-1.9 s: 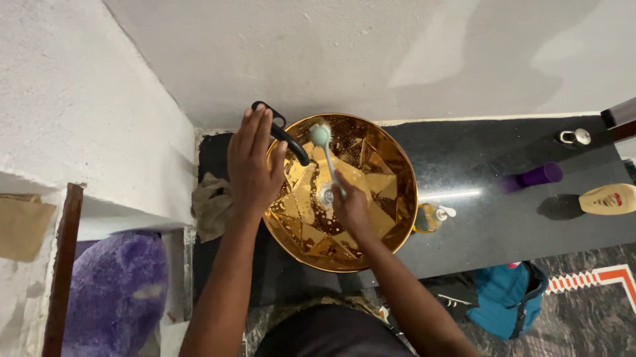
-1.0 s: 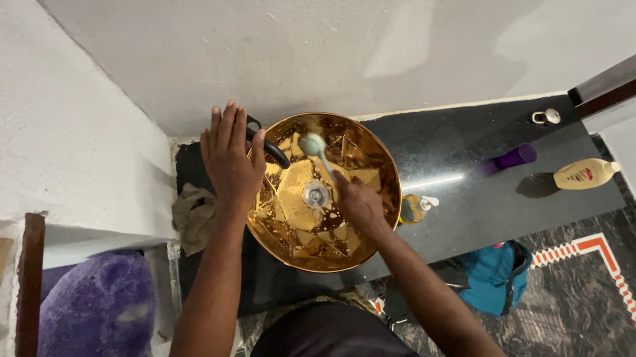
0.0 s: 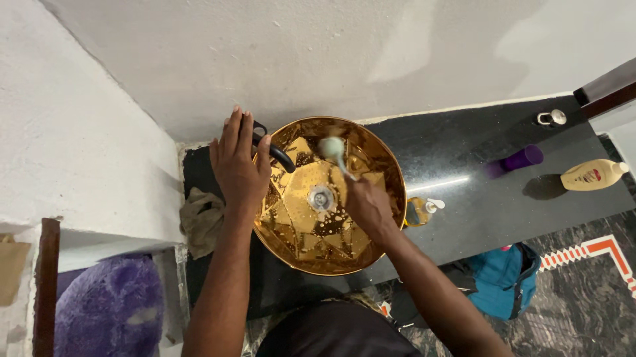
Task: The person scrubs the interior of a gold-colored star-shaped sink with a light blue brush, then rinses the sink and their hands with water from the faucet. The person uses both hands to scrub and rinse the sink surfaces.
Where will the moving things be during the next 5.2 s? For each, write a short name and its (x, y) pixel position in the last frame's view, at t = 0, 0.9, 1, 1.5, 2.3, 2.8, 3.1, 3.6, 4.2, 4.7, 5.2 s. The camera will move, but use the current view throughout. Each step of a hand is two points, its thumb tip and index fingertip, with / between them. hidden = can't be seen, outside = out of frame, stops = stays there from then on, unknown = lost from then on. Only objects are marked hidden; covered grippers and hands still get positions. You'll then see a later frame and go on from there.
light blue scrub brush: (347, 175) (327, 192) (317, 204) (309, 192) (315, 227) (311, 233) (328, 248) (349, 196) (320, 239) (352, 165) (337, 159)
right hand: (352, 185)/(347, 172) (331, 210)/(328, 197) (325, 222)/(320, 208) (316, 210)/(313, 197) (329, 241)/(323, 230) (326, 249)/(318, 236) (334, 254)/(326, 246) (354, 209)/(349, 195) (329, 251)/(322, 238) (352, 189)/(357, 172) (337, 183)/(339, 170)

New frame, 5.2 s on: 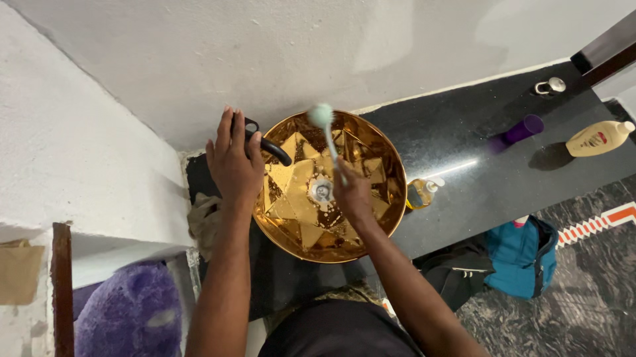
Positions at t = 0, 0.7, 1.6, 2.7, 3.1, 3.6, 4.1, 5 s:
light blue scrub brush: (332, 149) (364, 151) (301, 227) (331, 205) (319, 192) (309, 188) (293, 173) (335, 197)
black faucet lever: (249, 125) (249, 125) (238, 126) (237, 108) stops
left hand: (256, 133)/(240, 111) (258, 134)/(241, 112) (253, 134)/(236, 114) (253, 101)/(234, 107) (260, 165)/(232, 161) (308, 194)/(295, 194) (292, 192)/(288, 188) (317, 190)/(321, 189)
right hand: (335, 172)/(335, 159) (363, 164)/(363, 152) (321, 238)/(316, 229) (349, 211)/(332, 218) (333, 197)/(321, 208) (317, 187)/(309, 197) (289, 173)/(284, 179) (334, 198)/(326, 204)

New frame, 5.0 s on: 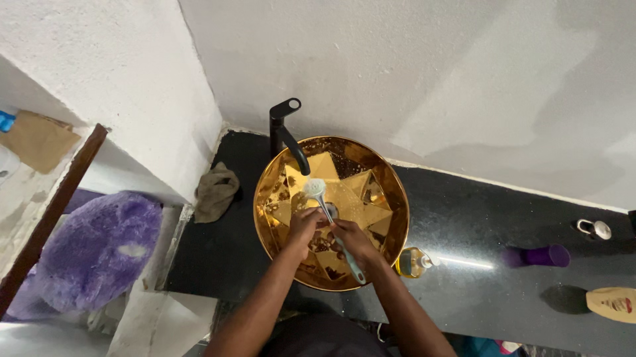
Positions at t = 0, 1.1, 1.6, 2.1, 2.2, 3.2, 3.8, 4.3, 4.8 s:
light blue scrub brush: (333, 224) (335, 226) (335, 224) (332, 218) (333, 218) (346, 215) (342, 206) stops
left hand: (320, 210)/(325, 211) (324, 211)/(328, 211) (326, 210)/(331, 211) (322, 215)/(324, 214) (322, 215)/(325, 214) (328, 216)/(330, 212) (304, 195)/(307, 192) stops
right hand: (331, 224)/(322, 226) (335, 224)/(324, 226) (339, 222)/(323, 225) (335, 225)/(332, 212) (336, 225)/(334, 211) (348, 223)/(348, 207) (342, 212)/(343, 199) stops

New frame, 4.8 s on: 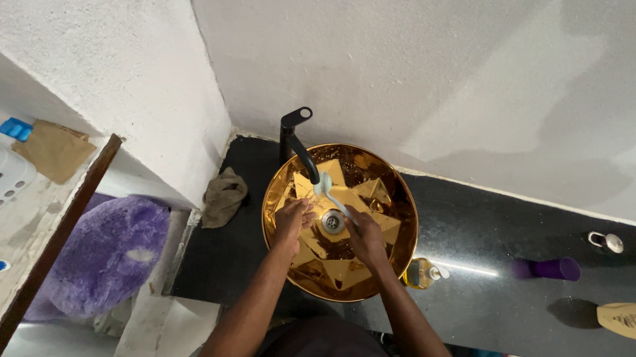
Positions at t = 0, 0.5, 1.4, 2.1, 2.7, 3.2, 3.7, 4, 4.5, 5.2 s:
light blue scrub brush: (347, 213) (347, 220) (349, 222) (340, 231) (337, 232) (331, 237) (322, 238) (321, 236) (290, 242) (205, 237)
left hand: (306, 204)/(308, 201) (302, 203)/(305, 200) (300, 199)/(304, 196) (300, 190)/(308, 187) (302, 190)/(310, 189) (293, 198)/(296, 195) (284, 211)/(290, 209) (290, 231)/(297, 232) (284, 232)/(291, 234) (210, 229)/(201, 212)
right hand: (346, 219)/(348, 205) (350, 228)/(349, 214) (352, 231)/(351, 217) (343, 232)/(336, 225) (343, 228)/(326, 230) (335, 228)/(319, 232) (324, 239)/(319, 231) (327, 250)/(327, 229) (293, 259)/(292, 237) (322, 201)/(312, 200)

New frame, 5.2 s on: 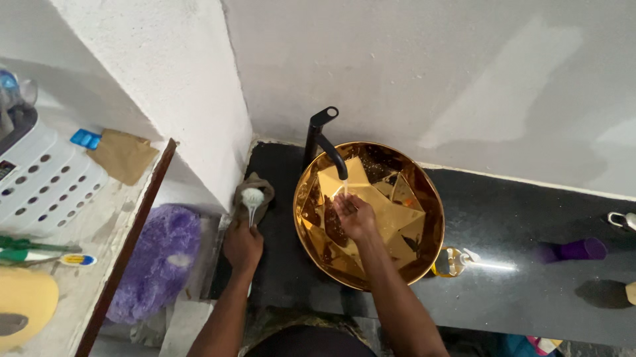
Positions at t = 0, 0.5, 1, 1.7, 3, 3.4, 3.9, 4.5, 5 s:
left hand: (253, 226)/(244, 211) (263, 218)/(250, 207) (289, 205)/(291, 213) (286, 214)/(287, 217) (287, 216)/(288, 217) (289, 217)/(289, 220) (288, 208)/(291, 211) (289, 200)/(292, 202) (305, 193)/(297, 188)
right hand: (356, 196)/(346, 195) (349, 176)/(342, 172) (352, 190)/(344, 193) (339, 205)/(334, 210) (359, 167)/(345, 163) (334, 164)/(323, 167) (345, 177)/(339, 180) (328, 209)/(329, 218) (348, 172)/(343, 181)

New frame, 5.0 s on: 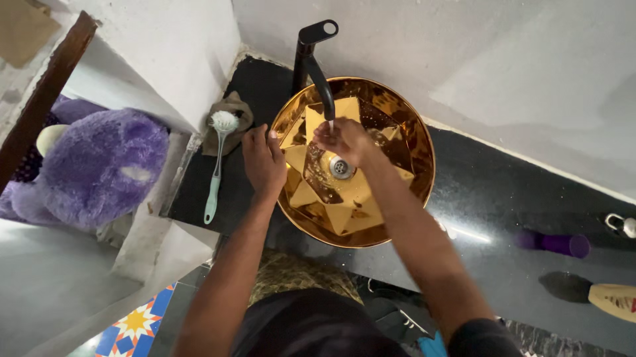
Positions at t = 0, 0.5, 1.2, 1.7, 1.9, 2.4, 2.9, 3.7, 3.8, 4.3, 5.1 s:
left hand: (272, 134)/(266, 127) (263, 136)/(262, 131) (272, 138)/(266, 127) (275, 137)/(267, 123) (278, 138)/(269, 121) (280, 139)/(272, 124) (280, 138)/(272, 122) (279, 140)/(273, 124) (278, 139)/(272, 123) (285, 140)/(276, 121) (275, 137)/(273, 121)
right hand: (331, 119)/(323, 129) (317, 102)/(317, 110) (351, 251)/(351, 239) (334, 135)/(328, 134) (328, 127)/(324, 124) (333, 98)/(317, 98) (337, 139)/(330, 137) (403, 139)/(406, 141) (397, 167)/(399, 174) (337, 142)/(332, 144) (346, 172)/(351, 178)

